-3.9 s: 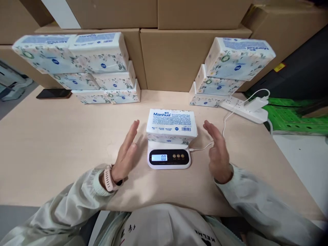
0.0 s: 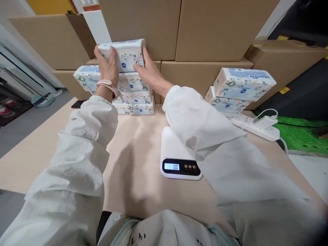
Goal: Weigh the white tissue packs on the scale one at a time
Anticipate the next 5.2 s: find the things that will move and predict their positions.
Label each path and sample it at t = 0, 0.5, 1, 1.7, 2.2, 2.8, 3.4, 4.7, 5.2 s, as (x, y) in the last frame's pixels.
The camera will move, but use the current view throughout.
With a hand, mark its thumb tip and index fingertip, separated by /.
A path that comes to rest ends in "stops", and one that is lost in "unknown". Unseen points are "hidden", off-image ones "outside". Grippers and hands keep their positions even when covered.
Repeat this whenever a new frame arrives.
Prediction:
white Manhua tissue pack: (123, 56) (129, 64) stops
white Manhua tissue pack: (244, 83) (244, 83) (220, 88) (184, 135) (184, 135) (184, 135) (184, 135) (132, 117) (132, 117)
left hand: (113, 52)/(99, 45) (175, 50)/(179, 44) (200, 91)/(221, 91) (144, 142)/(149, 135) (142, 141)/(148, 139) (143, 142)/(149, 140) (142, 141)/(148, 141) (118, 113)/(126, 113) (173, 95)/(177, 95)
right hand: (142, 53)/(142, 48) (321, 60)/(310, 47) (251, 103)/(238, 87) (243, 155)/(242, 139) (247, 154)/(238, 143) (248, 155)/(237, 144) (248, 155)/(236, 146) (140, 116)/(139, 115) (264, 90)/(247, 96)

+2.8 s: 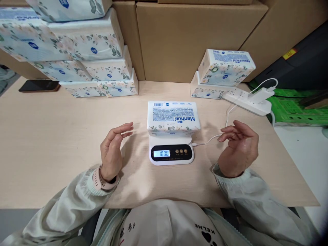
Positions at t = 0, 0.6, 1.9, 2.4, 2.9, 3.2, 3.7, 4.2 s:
white Manhua tissue pack: (173, 118) (173, 118) (103, 100) stops
white Manhua tissue pack: (226, 67) (226, 67) (226, 67) (226, 67) (232, 60) (173, 115) (89, 86) (89, 86)
left hand: (120, 132)/(129, 129) (120, 132)/(129, 130) (80, 96)/(95, 95) (153, 58)/(161, 60) (209, 47)/(225, 62) (147, 136)/(158, 113) (121, 141)/(123, 119) (126, 142)/(129, 121)
right hand: (247, 136)/(234, 124) (247, 136)/(233, 126) (109, 97)/(112, 96) (277, 48)/(251, 60) unknown

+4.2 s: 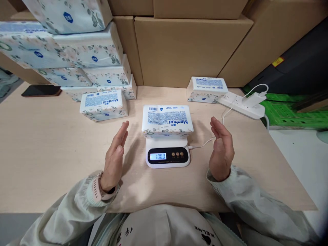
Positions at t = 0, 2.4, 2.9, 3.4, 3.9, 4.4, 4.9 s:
white Manhua tissue pack: (207, 90) (207, 90) (202, 89) (195, 76) (167, 125) stops
left hand: (122, 144)/(126, 124) (41, 95)/(8, 74) unknown
right hand: (215, 139)/(216, 121) (138, 87)/(138, 83) (216, 73)/(215, 84) (214, 75)/(201, 74) (194, 133)/(186, 117) (235, 130)/(232, 117) (231, 133)/(225, 122)

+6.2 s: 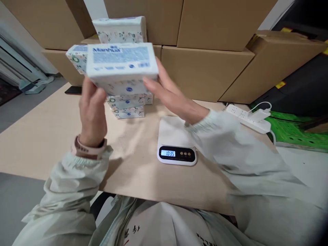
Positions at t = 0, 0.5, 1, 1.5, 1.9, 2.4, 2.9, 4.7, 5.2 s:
white Manhua tissue pack: (121, 30) (121, 30) (154, 74) (187, 116) (217, 98) stops
white Manhua tissue pack: (122, 67) (112, 74) (112, 74) (112, 74) (112, 74) (112, 74) (112, 74) (112, 74) (173, 105)
right hand: (139, 76)/(143, 44) (141, 33)/(150, 39) unknown

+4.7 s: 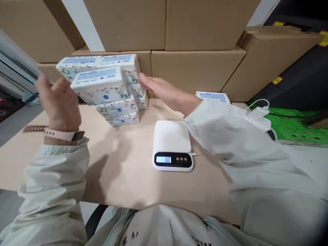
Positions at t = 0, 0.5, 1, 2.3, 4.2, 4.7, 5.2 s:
white Manhua tissue pack: (117, 108) (117, 108) (117, 108) (117, 108) (117, 108) (147, 108) (173, 128)
white Manhua tissue pack: (100, 85) (162, 113) (217, 92) stops
left hand: (42, 74)/(82, 79) (129, 122)/(137, 105) (139, 138)/(142, 125) (135, 136)/(141, 131) (63, 102)/(75, 97) (120, 114)/(135, 106) (141, 135)/(146, 128)

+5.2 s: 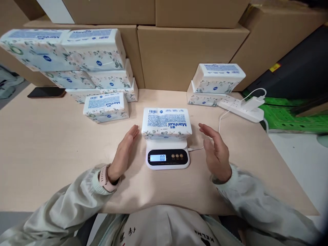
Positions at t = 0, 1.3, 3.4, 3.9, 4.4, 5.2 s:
white Manhua tissue pack: (106, 107) (106, 107) (144, 106) (169, 121) stops
right hand: (205, 140)/(202, 124) (201, 141)/(196, 130) (167, 114)/(154, 102) (214, 137)/(221, 118) (214, 140)/(215, 123) (212, 139)/(209, 124)

